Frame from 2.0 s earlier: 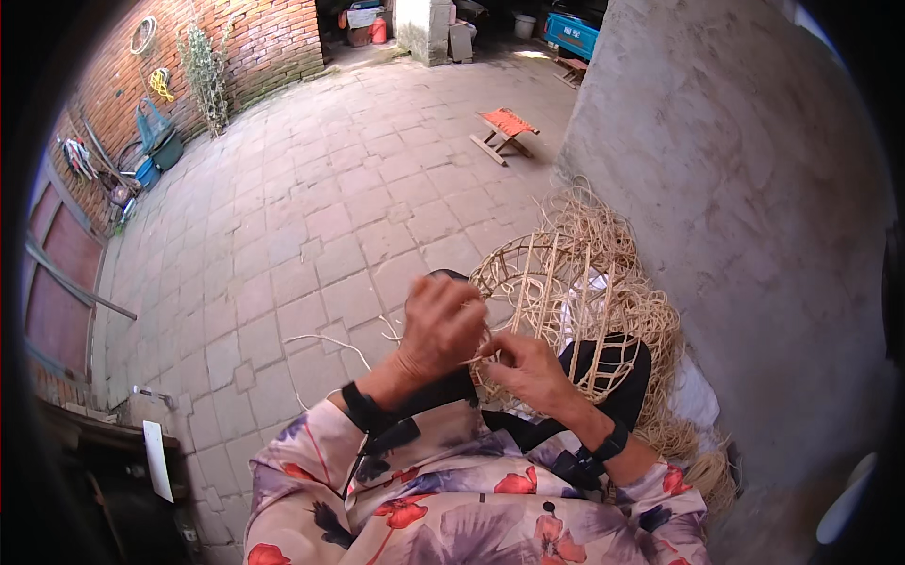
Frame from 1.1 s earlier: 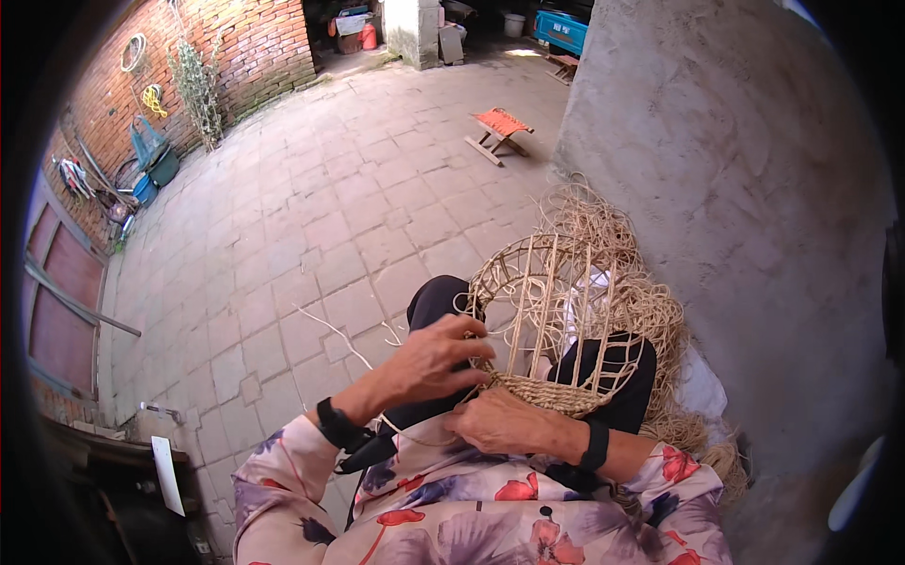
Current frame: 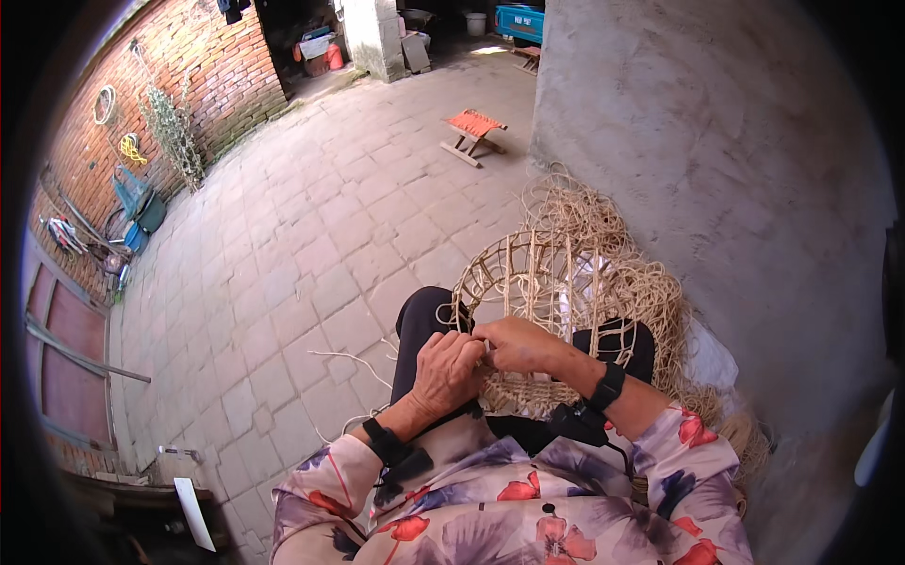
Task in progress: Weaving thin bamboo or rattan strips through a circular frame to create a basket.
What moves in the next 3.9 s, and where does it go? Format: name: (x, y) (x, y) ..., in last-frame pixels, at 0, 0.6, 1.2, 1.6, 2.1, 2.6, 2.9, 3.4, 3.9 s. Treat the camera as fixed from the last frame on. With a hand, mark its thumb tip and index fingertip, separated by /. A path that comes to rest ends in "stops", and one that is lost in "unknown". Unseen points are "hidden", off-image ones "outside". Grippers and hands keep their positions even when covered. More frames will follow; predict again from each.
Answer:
thin rattan weaving strand: (485, 346) (502, 351) (534, 373) (506, 323) (511, 336) (472, 246) (466, 239) (671, 214) (640, 265)
left hand: (480, 364)/(479, 353) (475, 378)/(475, 365) (498, 385)/(501, 376) (507, 381)/(504, 378) (497, 384)/(499, 373) (473, 250)/(475, 259) stops
right hand: (492, 358)/(481, 351) (531, 352)/(518, 344) (584, 333)/(577, 344) (531, 297)/(527, 299) (521, 289)/(521, 286) (477, 234)/(477, 234) (473, 230)/(474, 231) (778, 201)/(768, 205) (682, 248)/(676, 246)

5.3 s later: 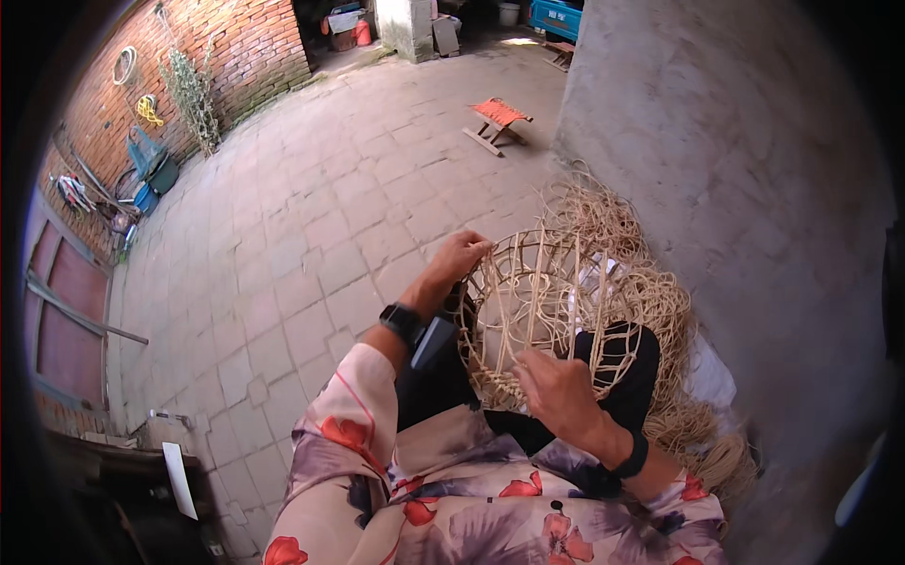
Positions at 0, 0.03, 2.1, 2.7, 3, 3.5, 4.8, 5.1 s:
thin rattan weaving strand: (512, 346) (514, 349) (489, 395) (490, 392) (498, 376) (495, 368) (422, 427) (433, 433)
left hand: (489, 246)/(487, 257) (483, 245)/(481, 255) (490, 374)/(496, 376) (484, 369)/(495, 375) (488, 371)/(503, 374) (486, 372)/(489, 378) (392, 353)/(388, 349) (474, 371)/(478, 361)
right hand: (519, 371)/(526, 369) (521, 374)/(528, 372) (501, 412)/(499, 402) (508, 410)/(501, 398) (518, 387)/(522, 387) (510, 369)/(508, 359) (493, 426)/(497, 421) (497, 428)/(499, 421)

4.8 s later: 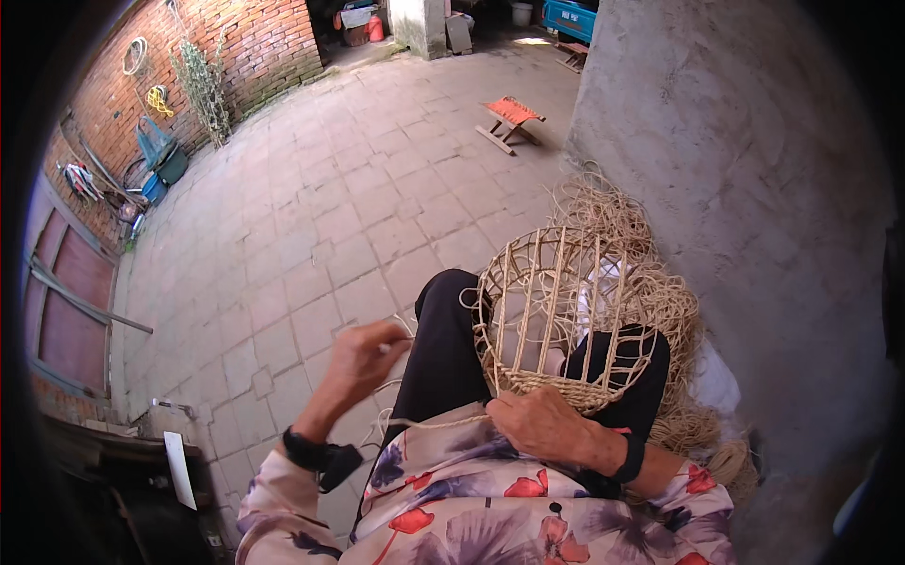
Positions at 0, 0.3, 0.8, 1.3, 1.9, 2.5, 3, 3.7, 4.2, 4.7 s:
thin rattan weaving strand: (431, 422) (443, 428) (459, 404) (515, 357) (505, 383) (469, 462) (477, 437) (463, 399) (520, 373) (578, 432)
left hand: (402, 347)/(399, 342) (485, 365)/(490, 356) (494, 372)/(493, 358) (498, 373)/(503, 363) (492, 372)/(496, 361) (491, 325)/(501, 298) (494, 343)/(514, 303) (490, 342)/(507, 288) (512, 331)/(520, 306) (482, 376)/(495, 375)
right hand: (504, 422)/(507, 417) (507, 424)/(510, 417) (505, 400)/(507, 396) (563, 319)/(552, 335) (584, 341)/(572, 365) (506, 455)/(516, 448) (513, 423)/(501, 403) (504, 341)/(517, 286) (533, 385)/(527, 333) (737, 368)/(741, 367)

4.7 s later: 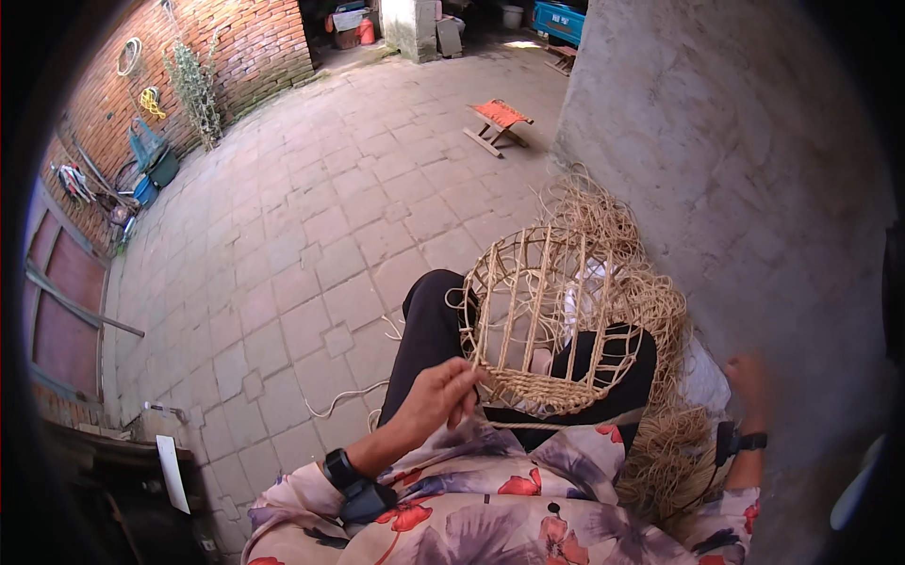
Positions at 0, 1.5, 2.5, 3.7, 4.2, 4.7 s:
thin rattan weaving strand: (566, 427) (491, 441) (484, 391) (488, 370) (487, 368) (489, 390)
left hand: (469, 372)/(482, 371) (474, 412)/(465, 392) (472, 382)/(473, 373) (476, 365)/(479, 378) (484, 368)/(489, 383) (482, 366)/(489, 384)
right hand: (724, 361)/(727, 361) (491, 379)/(487, 360) (488, 372)/(498, 350) (489, 370)/(499, 357) (494, 372)/(500, 366) (490, 367)/(493, 361)

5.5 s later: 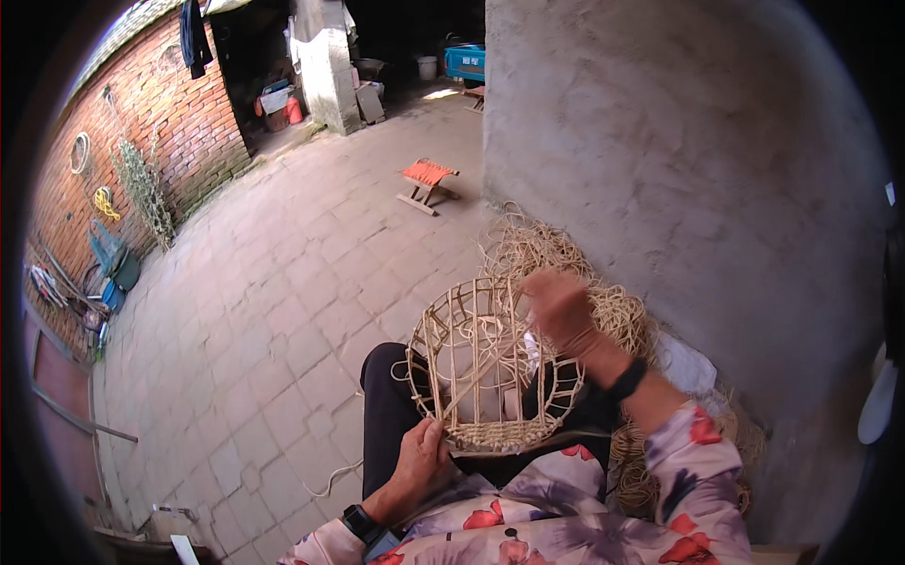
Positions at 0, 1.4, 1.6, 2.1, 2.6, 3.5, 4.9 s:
thin rattan weaving strand: (484, 366) (468, 414) (469, 416) (463, 369) (461, 381) (490, 381) (546, 416)
left hand: (440, 420)/(448, 438) (426, 412)/(430, 404) (436, 415)/(440, 406) (462, 417)/(457, 414) (462, 422)/(459, 419) (501, 420)/(496, 418) (523, 413)/(525, 411)
right hand: (535, 301)/(530, 294) (498, 386)/(502, 418) (500, 400)/(506, 422) (484, 346)/(477, 351) (483, 395)/(476, 381) (506, 381)/(506, 379) (561, 415)/(565, 407)

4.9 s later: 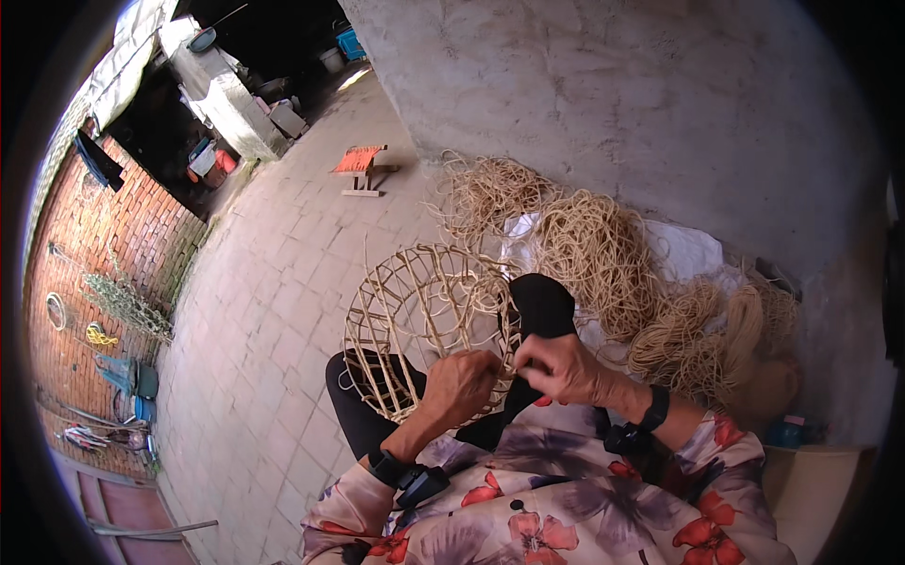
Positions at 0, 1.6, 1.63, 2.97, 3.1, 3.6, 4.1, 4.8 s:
thin rattan weaving strand: (512, 370) (547, 344) (549, 346) (520, 374) (528, 366) (537, 292) (533, 309) (497, 300)
left hand: (490, 373)/(493, 370) (482, 372)/(481, 366) (481, 372)/(480, 366) (500, 386)/(493, 376) (501, 383)/(494, 375) (499, 370)/(487, 364) (506, 372)/(499, 365) (512, 378)/(504, 371)
right hand: (525, 366)/(526, 356) (640, 295)/(642, 282) (610, 323)/(607, 317) (536, 379)/(548, 379) (559, 363)/(568, 370) (661, 226)/(652, 224) (552, 360)/(551, 362) (481, 258)/(485, 265)

